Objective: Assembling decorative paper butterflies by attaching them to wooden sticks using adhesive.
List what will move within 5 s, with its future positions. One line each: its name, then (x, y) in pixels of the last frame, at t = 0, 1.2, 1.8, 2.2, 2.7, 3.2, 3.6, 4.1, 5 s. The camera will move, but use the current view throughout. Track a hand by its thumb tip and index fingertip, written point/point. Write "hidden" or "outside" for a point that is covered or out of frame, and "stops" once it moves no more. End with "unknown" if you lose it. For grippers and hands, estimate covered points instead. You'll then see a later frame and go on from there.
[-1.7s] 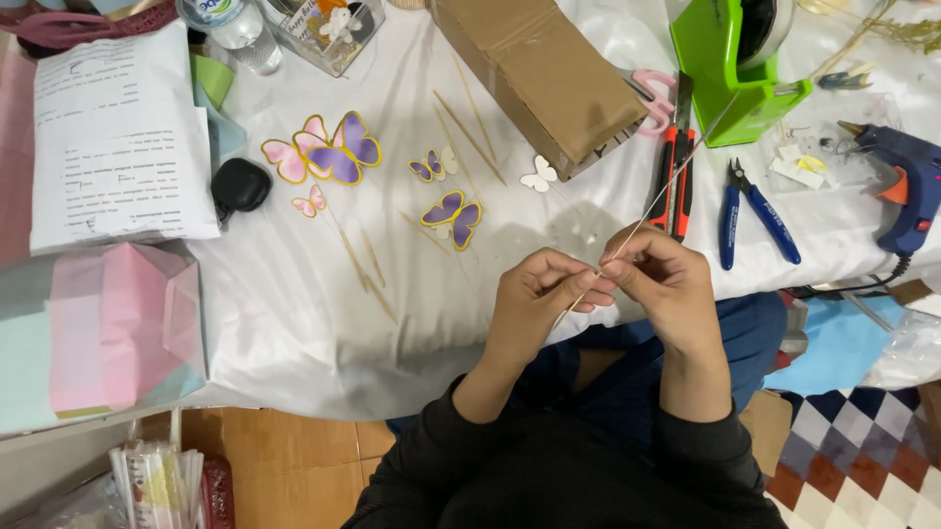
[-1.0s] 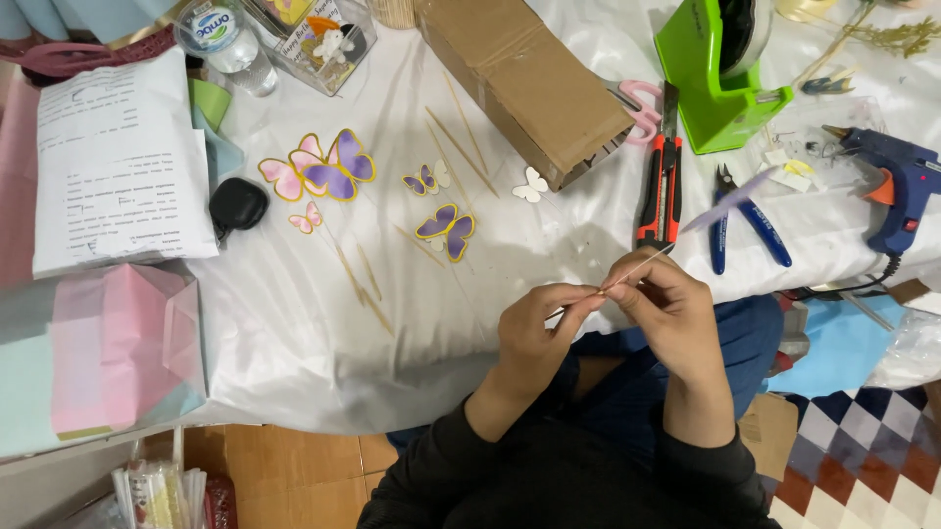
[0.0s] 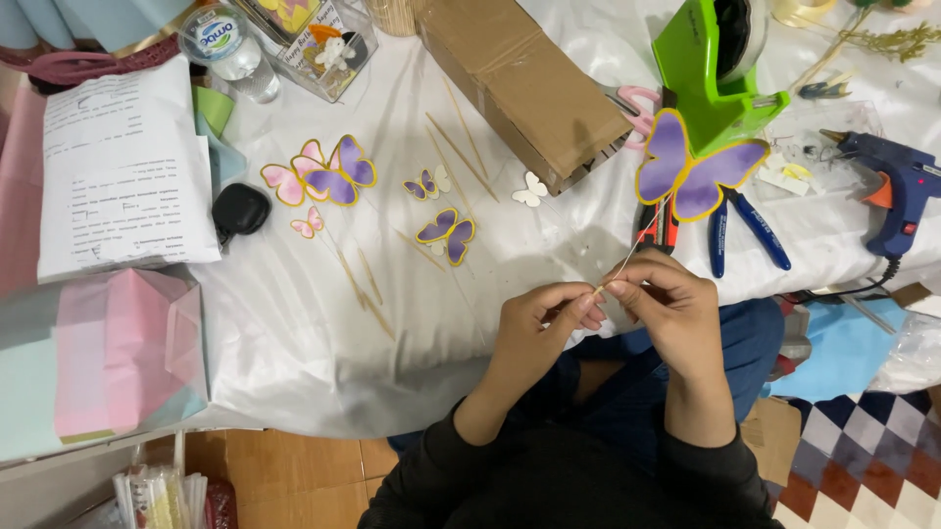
large purple paper butterfly on a thin stick: (688, 170) (705, 178) (668, 159) (660, 168) (679, 170) (667, 190) (628, 142) (621, 129) (602, 135)
left hand: (593, 297)/(601, 295) (597, 299)/(604, 301) (591, 297)/(596, 295) (590, 299)/(598, 304) (589, 300)/(594, 303) (585, 306)/(591, 310) (583, 270)/(587, 272) (587, 262)/(589, 273) (576, 259)/(581, 263)
right hand: (611, 280)/(610, 286) (603, 285)/(600, 284) (595, 281)/(590, 287) (607, 268)/(594, 279) (605, 265)/(591, 276) (599, 259)/(594, 253) (680, 192)/(663, 180) (754, 71)/(754, 94) (776, 117)/(761, 152)

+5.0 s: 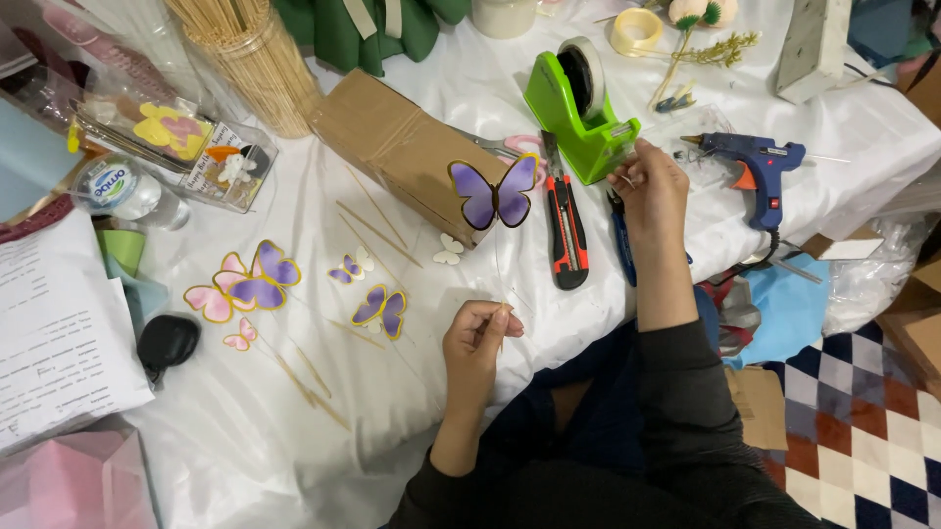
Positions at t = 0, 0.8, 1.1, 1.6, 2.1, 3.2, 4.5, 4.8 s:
large purple paper butterfly on a thin stick: (494, 193) (485, 193) (485, 188) (586, 211) (621, 239) (636, 233) (648, 249) (616, 225)
small piece of clear tape: hidden (622, 143) (618, 202) (557, 358) (548, 358) stops
left hand: (503, 308)/(510, 310) (504, 312)/(510, 314) (511, 316)/(517, 317) (540, 353)/(549, 356) (538, 352)/(547, 360) (543, 365)/(551, 373) (541, 371)/(550, 381) (542, 362)/(550, 375)
right hand: (639, 141)/(637, 173) (620, 143)/(624, 172) (626, 195)/(622, 233) (552, 345)/(585, 375) (544, 342)/(581, 368) (546, 374)/(534, 346) (552, 359)/(553, 358) (550, 356)/(548, 355)

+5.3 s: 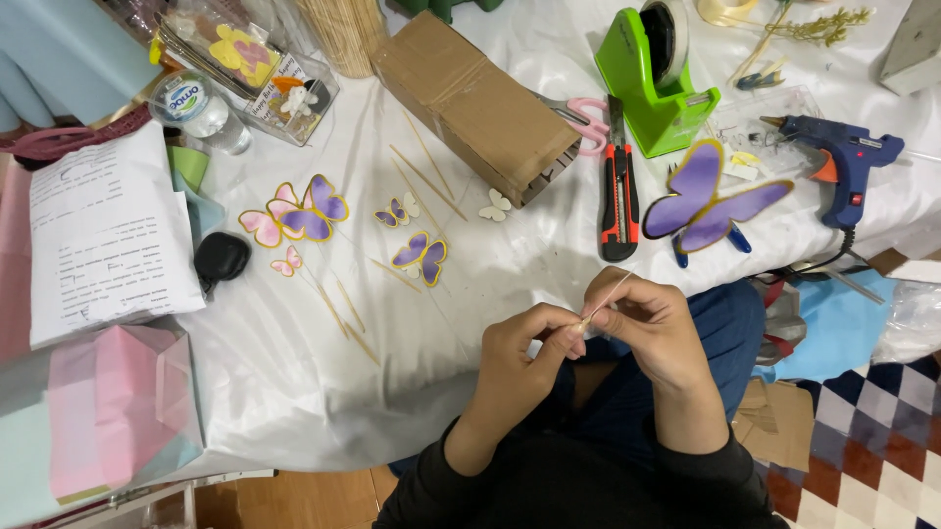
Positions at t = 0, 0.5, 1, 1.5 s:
large purple paper butterfly on a thin stick: (710, 203) (726, 197) (737, 191) (728, 191)
left hand: (578, 323)/(584, 337) (583, 313)/(592, 313) (584, 306)/(585, 299) (579, 317)/(586, 326)
right hand: (582, 314)/(582, 314) (593, 298)/(593, 301) (594, 291)/(594, 294) (598, 305)/(601, 305)

